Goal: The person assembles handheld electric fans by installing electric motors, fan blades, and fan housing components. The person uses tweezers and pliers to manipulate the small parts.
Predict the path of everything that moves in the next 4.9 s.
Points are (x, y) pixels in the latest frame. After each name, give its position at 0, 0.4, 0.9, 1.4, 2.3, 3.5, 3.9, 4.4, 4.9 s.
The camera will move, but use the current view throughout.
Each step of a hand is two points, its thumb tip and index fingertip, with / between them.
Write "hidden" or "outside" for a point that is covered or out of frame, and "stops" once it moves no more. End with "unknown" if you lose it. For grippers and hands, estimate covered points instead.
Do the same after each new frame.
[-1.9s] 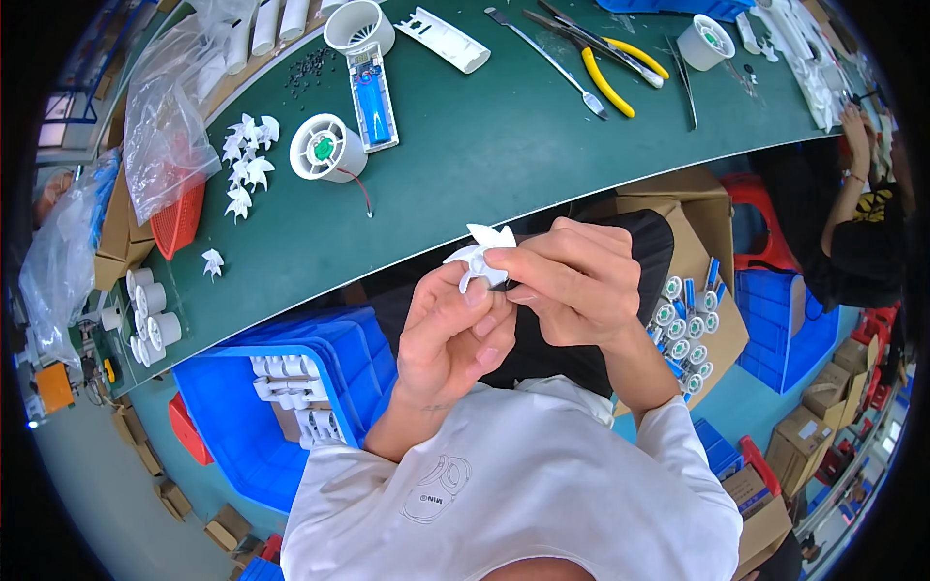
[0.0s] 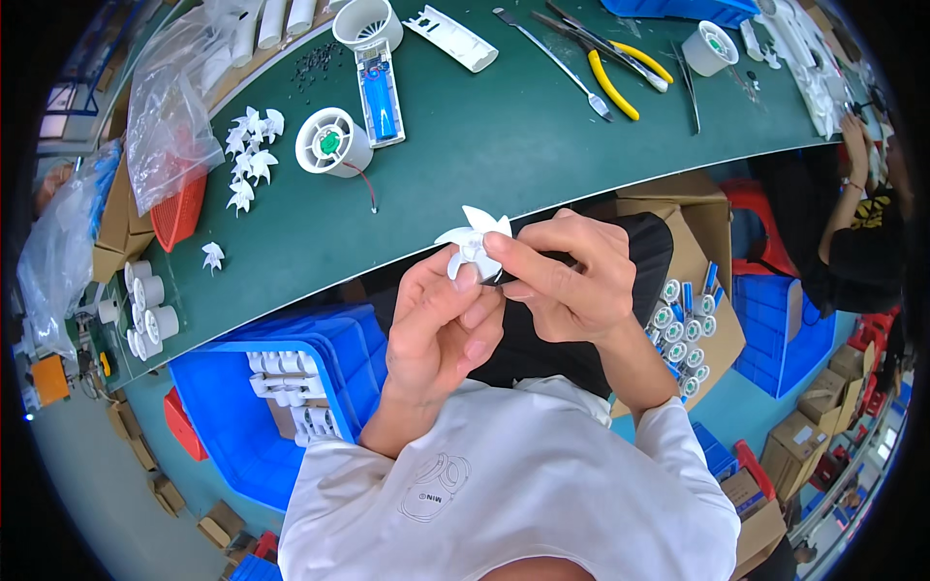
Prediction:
white plastic fan blade: (475, 244) (483, 248) (479, 256) (474, 264) (469, 246) (472, 271) (465, 253) (465, 250) (474, 259)
black utility knife: (498, 277) (504, 279) (508, 283) (549, 231) (496, 277) (555, 234) (554, 248) (494, 277) (499, 284)
left hand: (455, 266)/(496, 253) (466, 275)/(508, 259) (463, 273)/(499, 273) (458, 288)/(484, 277) (453, 268)/(491, 257) (464, 295)/(490, 271) (482, 272)/(485, 260) (451, 271)/(488, 268) (461, 284)/(494, 280)
right hand: (492, 291)/(487, 241) (495, 288)/(491, 246) (505, 292)/(494, 255) (508, 253)/(508, 245) (503, 277)/(483, 241) (544, 231)/(529, 226) (506, 257)/(508, 254) (501, 280)/(478, 239) (499, 287)/(485, 252)

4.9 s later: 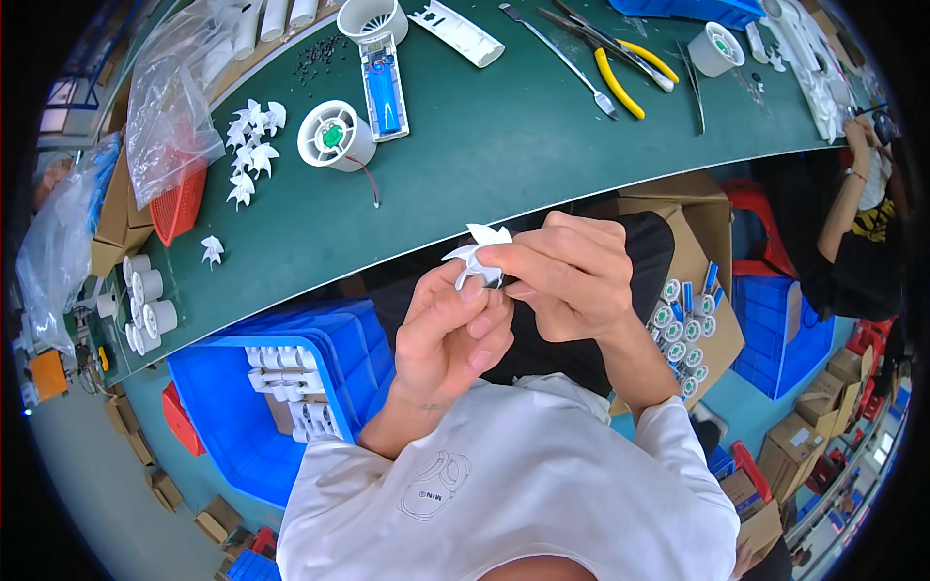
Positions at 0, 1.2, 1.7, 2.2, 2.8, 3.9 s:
white plastic fan blade: (478, 256) (459, 239) (446, 229) (457, 235) (463, 243) (277, 26)
black utility knife: (503, 280) (539, 247) (504, 258) (483, 264) (489, 267) (511, 22)
left hand: (464, 280)/(498, 277) (457, 261)/(485, 248) (431, 249)/(462, 240) (440, 259)/(479, 248) (449, 270)/(484, 258) (282, 42)/(280, 10)
right hand: (503, 284)/(489, 248) (539, 249)/(508, 215) (518, 259)/(493, 217) (495, 269)/(469, 229) (501, 270)/(475, 237) (526, 10)/outside

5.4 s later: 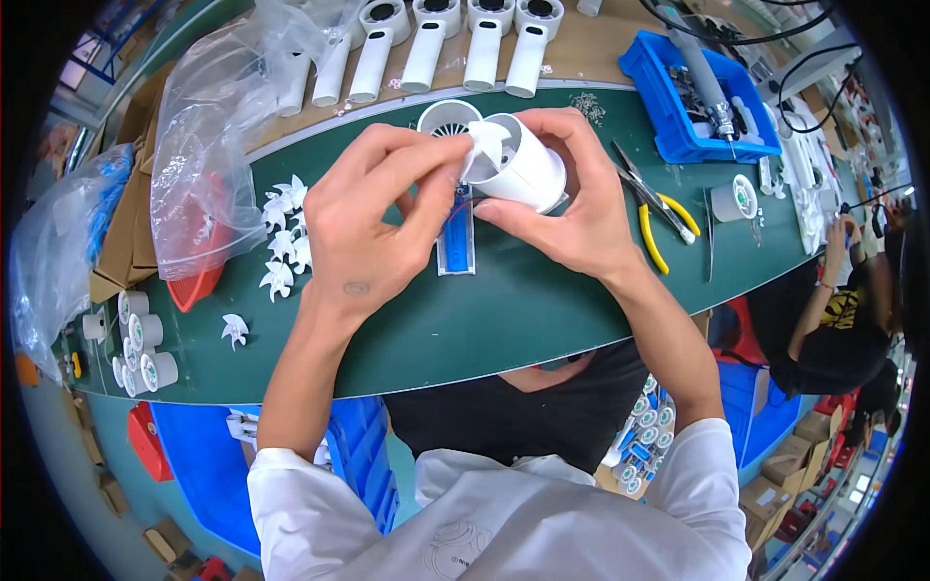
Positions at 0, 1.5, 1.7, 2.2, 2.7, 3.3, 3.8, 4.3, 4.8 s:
white plastic fan blade: (487, 144) (496, 169) (499, 170) (519, 185) (511, 170) (564, 273) hidden hidden hidden
white cylindrical motor housing with wire: (516, 163) (510, 177) (514, 179) (525, 187) (521, 178) (565, 279) (550, 294) (535, 310) (519, 326)
white fan body with blue battery: (455, 192) (455, 192) (455, 192) (455, 192) (455, 192) (454, 176) (441, 163) (430, 158) (457, 159)
left hand: (441, 162)/(455, 136) (484, 221)/(497, 172) (487, 223)/(497, 177) (510, 235)/(518, 190) (498, 218)/(510, 175) (467, 182)/(427, 194) (458, 152)/(456, 146) (399, 112)/(448, 132) (445, 163)/(457, 136)
right hand: (490, 213)/(513, 122) (497, 225)/(520, 132) (498, 226)/(521, 134) (498, 237)/(537, 144) (500, 222)/(534, 133) (540, 281)/(548, 238) (521, 264)/(517, 251) (519, 268)/(519, 261) (544, 248)/(550, 243)

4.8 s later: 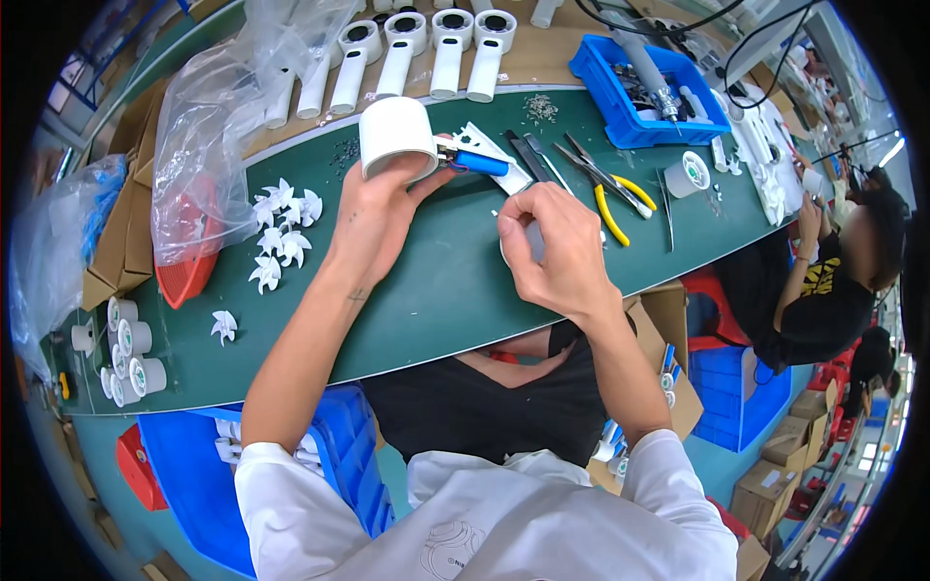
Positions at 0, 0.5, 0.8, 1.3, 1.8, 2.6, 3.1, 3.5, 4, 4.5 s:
white cylindrical motor housing with wire: (526, 243) (526, 243) (526, 243) (526, 243) (526, 243) (526, 243) (526, 243) (526, 243) (525, 212) (502, 145)
white fan body with blue battery: (427, 148) (426, 237) (416, 265) (418, 264) (420, 262) (423, 266) (429, 264) (426, 264) (438, 201) (397, 144)
left hand: (418, 154)/(427, 134) (425, 251)/(415, 214) (413, 280)/(394, 242) (414, 279)/(397, 242) (420, 275)/(402, 238) (428, 281)/(405, 242) (428, 272)/(408, 234) (413, 267)/(407, 232) (419, 183)/(424, 155) (448, 162)/(443, 150)
right hand: (509, 226)/(514, 219) (474, 249)/(477, 249) (459, 271)/(460, 268) (455, 267)/(458, 266) (455, 265)/(458, 264) (456, 267)/(460, 265) (465, 246)/(473, 231) (478, 312)/(491, 236) (566, 179)/(496, 166) (540, 89)/(488, 124)

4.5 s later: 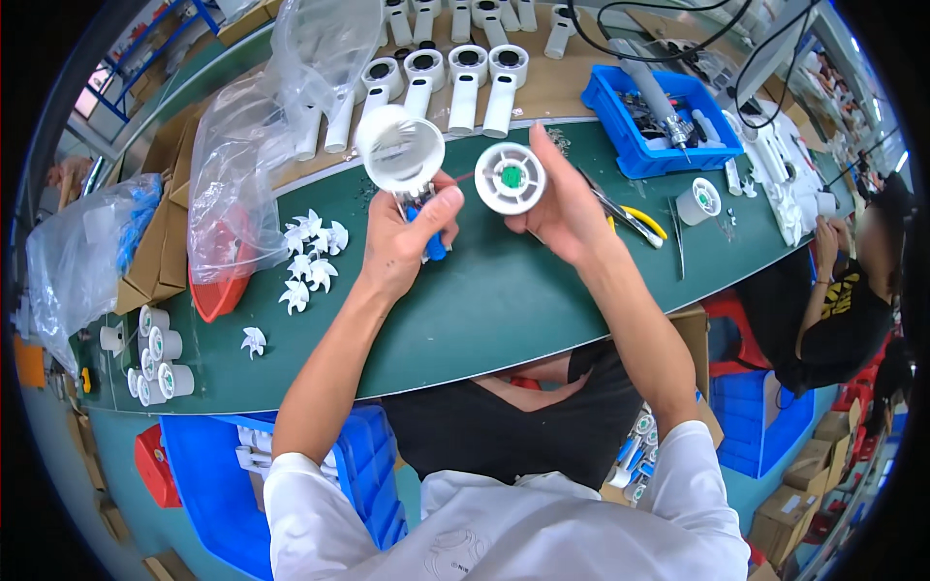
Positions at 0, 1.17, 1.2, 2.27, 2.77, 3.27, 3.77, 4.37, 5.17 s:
white cylindrical motor housing with wire: (510, 179) hidden hidden hidden hidden hidden hidden (521, 238) (520, 278)
white fan body with blue battery: (410, 182) (231, 493) (231, 489) (210, 492) (217, 502) (210, 521) (233, 534) (420, 224) (461, 224)
right hand: (542, 124)/(495, 160) (507, 149)/(458, 200) (506, 150)/(457, 199) (500, 154)/(460, 193) (496, 157)/(459, 197) (500, 155)/(465, 191) (484, 171)/(468, 182) (512, 261)/(524, 197) (506, 303)/(507, 253)

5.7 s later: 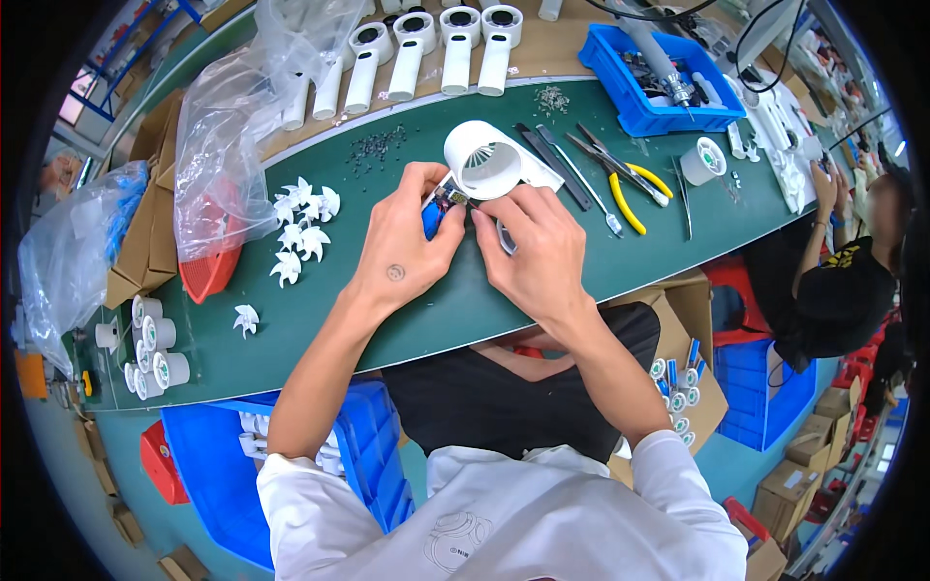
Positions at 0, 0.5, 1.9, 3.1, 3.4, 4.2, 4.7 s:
white cylindrical motor housing with wire: (510, 235) (510, 235) (556, 171) (508, 172) (497, 174) (500, 182) (496, 175)
white fan body with blue battery: (465, 174) (448, 182) (457, 204) (469, 216) (464, 214) (466, 222) (475, 211)
left hand: (460, 208)/(446, 179) (447, 208)/(423, 175) (464, 211)/(465, 194) (474, 237)/(462, 201) (473, 230)/(463, 196) (461, 201)/(462, 198) (462, 209)/(458, 204)
right hand: (489, 220)/(489, 211) (503, 270)/(516, 221) (533, 216)/(573, 117) (521, 207)/(483, 135) (509, 210)/(467, 140) (503, 214)/(480, 140) (506, 213)/(490, 140)

